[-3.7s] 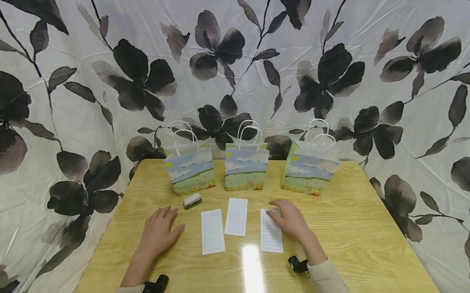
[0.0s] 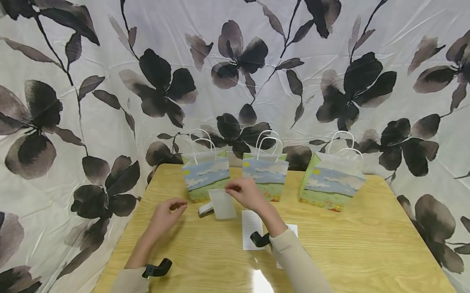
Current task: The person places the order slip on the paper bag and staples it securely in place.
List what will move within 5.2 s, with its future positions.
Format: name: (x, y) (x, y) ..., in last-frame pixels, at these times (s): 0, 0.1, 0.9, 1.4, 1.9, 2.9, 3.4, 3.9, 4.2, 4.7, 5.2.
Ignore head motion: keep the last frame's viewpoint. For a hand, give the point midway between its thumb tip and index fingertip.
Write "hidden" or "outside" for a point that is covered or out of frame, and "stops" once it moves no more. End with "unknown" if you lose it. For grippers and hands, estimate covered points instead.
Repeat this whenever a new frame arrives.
white paper order slip: (222, 204) (220, 200) (213, 182) (209, 179) stops
left hand: (182, 202) (181, 199) (180, 170) (181, 168) (182, 169) (186, 165) (191, 165) (191, 164) (190, 162) (179, 194) (198, 207)
right hand: (218, 189) (219, 187) (211, 170) (209, 167) stops

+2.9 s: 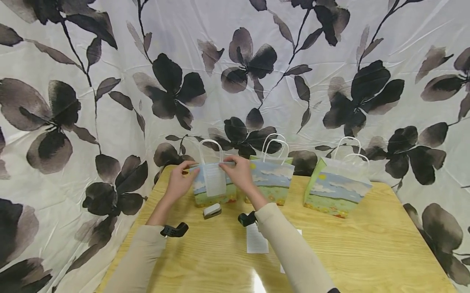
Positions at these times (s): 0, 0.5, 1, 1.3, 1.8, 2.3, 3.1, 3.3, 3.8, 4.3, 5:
small white and gray stapler: (212, 211) (212, 211) (212, 211) (212, 211) (212, 211) (212, 211) (206, 212) (205, 210) (198, 196) (198, 172) (209, 162)
left hand: (194, 166) (199, 166) (199, 165) (197, 163) (186, 194) (203, 208) (203, 210) (203, 205) (197, 193) (196, 169) (207, 160)

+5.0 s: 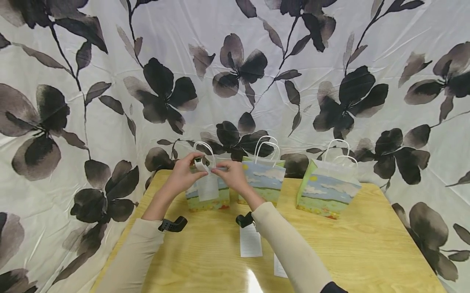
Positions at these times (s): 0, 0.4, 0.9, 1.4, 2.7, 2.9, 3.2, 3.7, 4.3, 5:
left hand: (200, 163) (202, 165) (204, 168) (204, 171) (200, 173) stops
right hand: (206, 169) (206, 168) (205, 169) (205, 170) (204, 169) (203, 170) (203, 169) (201, 172) (199, 172) (195, 173)

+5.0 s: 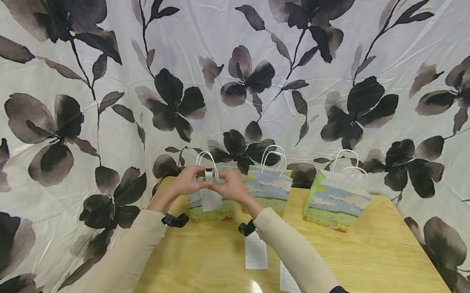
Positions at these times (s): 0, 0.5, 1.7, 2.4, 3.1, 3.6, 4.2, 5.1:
small white and gray stapler: (209, 176) (210, 176) (208, 176) (204, 173) (190, 186) (188, 201) (191, 217) (212, 237)
left hand: (207, 181) (209, 179) (205, 180) (202, 176) (190, 184) (187, 197) (190, 216) (209, 230)
right hand: (201, 180) (205, 184) (201, 184) (204, 182) (208, 176) (230, 193) (255, 223) (257, 230)

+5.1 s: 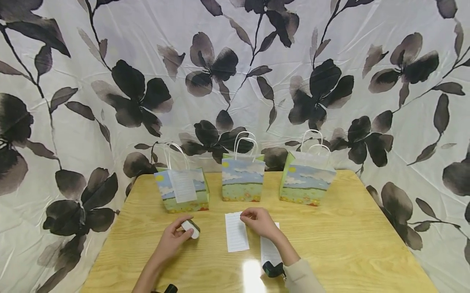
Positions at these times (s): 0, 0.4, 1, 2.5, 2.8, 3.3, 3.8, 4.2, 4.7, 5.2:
white paper order slip: (236, 232) (236, 232) (237, 232) (237, 216) (238, 211) (240, 191) (239, 182) (241, 177) stops
left hand: (187, 223) (193, 231) (192, 228) (189, 216) (196, 211) (216, 196) (226, 173) (226, 162) (229, 158) (233, 164)
right hand: (234, 216) (236, 215) (234, 211) (237, 198) (236, 196) (239, 179) (242, 170) (244, 166) stops

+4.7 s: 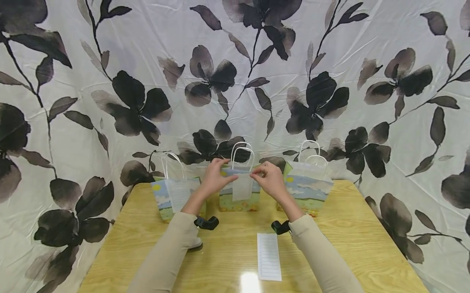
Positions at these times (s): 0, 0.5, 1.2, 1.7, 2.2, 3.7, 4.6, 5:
left hand: (227, 167) (231, 173) (230, 174) (230, 174) (230, 174) (199, 221) (195, 239) (195, 232)

